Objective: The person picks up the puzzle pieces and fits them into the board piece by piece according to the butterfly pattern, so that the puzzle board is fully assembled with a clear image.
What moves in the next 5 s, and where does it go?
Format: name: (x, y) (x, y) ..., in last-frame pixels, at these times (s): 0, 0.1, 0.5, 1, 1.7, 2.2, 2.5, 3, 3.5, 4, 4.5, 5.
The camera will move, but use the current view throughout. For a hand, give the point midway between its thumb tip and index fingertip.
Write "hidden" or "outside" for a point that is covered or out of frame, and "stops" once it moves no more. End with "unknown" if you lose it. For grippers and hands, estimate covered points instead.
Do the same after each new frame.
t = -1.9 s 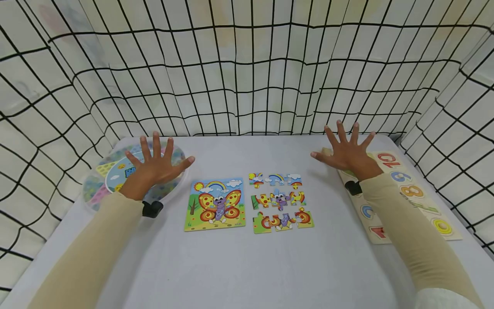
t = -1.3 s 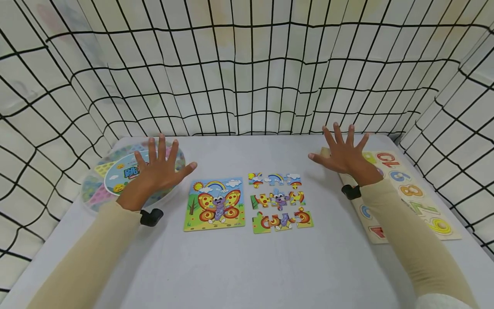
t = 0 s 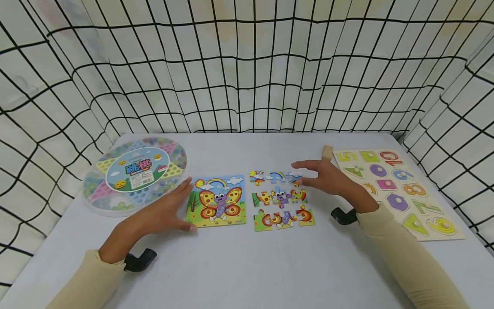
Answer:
green corner jigsaw piece with orange wing: (262, 222) (262, 222) (262, 222) (262, 222) (262, 222) (262, 223) (262, 223) (263, 223) (261, 222) (246, 214) (230, 209) (220, 207)
right hand: (285, 174) (284, 176) (273, 189) (263, 207) (254, 216) (251, 217) (251, 217) (251, 214) (249, 213) (235, 204) (220, 198) (210, 196)

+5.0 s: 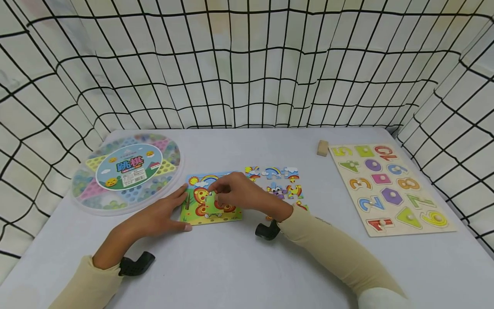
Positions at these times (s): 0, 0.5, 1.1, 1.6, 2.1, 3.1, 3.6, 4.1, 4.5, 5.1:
green corner jigsaw piece with orange wing: (215, 204) (206, 208) (198, 209) (195, 211) stops
right hand: (204, 194) (195, 196) (188, 199) (186, 201) (186, 203) (187, 204) (189, 199) (189, 199) (193, 193) (216, 185)

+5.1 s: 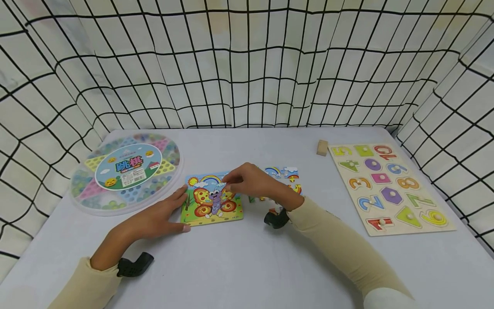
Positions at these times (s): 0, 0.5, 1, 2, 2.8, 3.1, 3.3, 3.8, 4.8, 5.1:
jigsaw piece with purple butterfly body: (274, 212) (274, 212) (274, 212) (274, 212) (281, 215) (281, 215) (280, 215) (276, 213) (247, 212) (239, 214)
right hand: (216, 185) (231, 190) (252, 194) (269, 205) (267, 215) (267, 213) (267, 213) (262, 211) (232, 210) (226, 210)

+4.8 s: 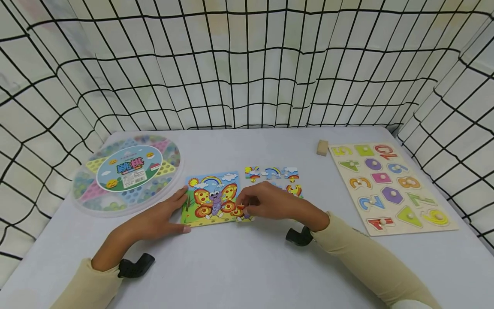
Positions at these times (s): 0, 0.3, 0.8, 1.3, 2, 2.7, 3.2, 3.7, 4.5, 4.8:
jigsaw piece with purple butterfly body: (243, 212) (236, 215) (227, 208) (221, 207) (216, 208) (213, 210) stops
right hand: (232, 210) (226, 211) (219, 203) (212, 202) (203, 203) (199, 205) (198, 207) (198, 208) (197, 204) (204, 198)

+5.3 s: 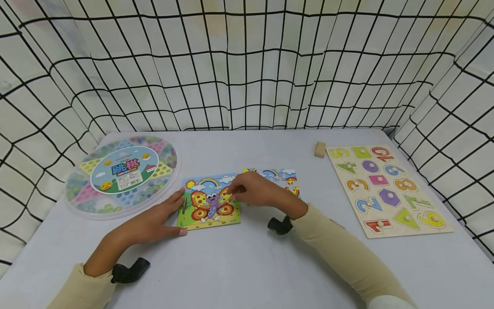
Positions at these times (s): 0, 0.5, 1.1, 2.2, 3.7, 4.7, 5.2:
green corner jigsaw piece with orange wing: (299, 213) (299, 213) (299, 213) (300, 215) (272, 211) (235, 204) (228, 207)
right hand: (221, 196) (246, 196) (278, 201) (289, 209) (261, 200) (224, 194) (215, 198)

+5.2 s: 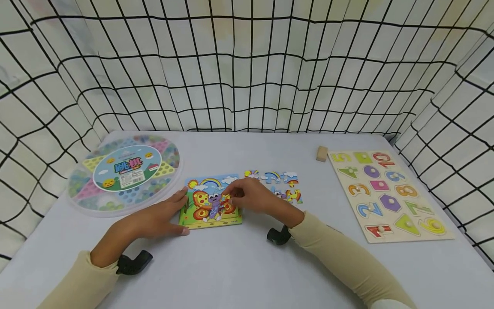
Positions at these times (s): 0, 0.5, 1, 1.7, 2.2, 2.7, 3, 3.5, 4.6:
right hand: (217, 198) (217, 200) (216, 201) (217, 202) (217, 200) (233, 187) (242, 189) (245, 192) (244, 193)

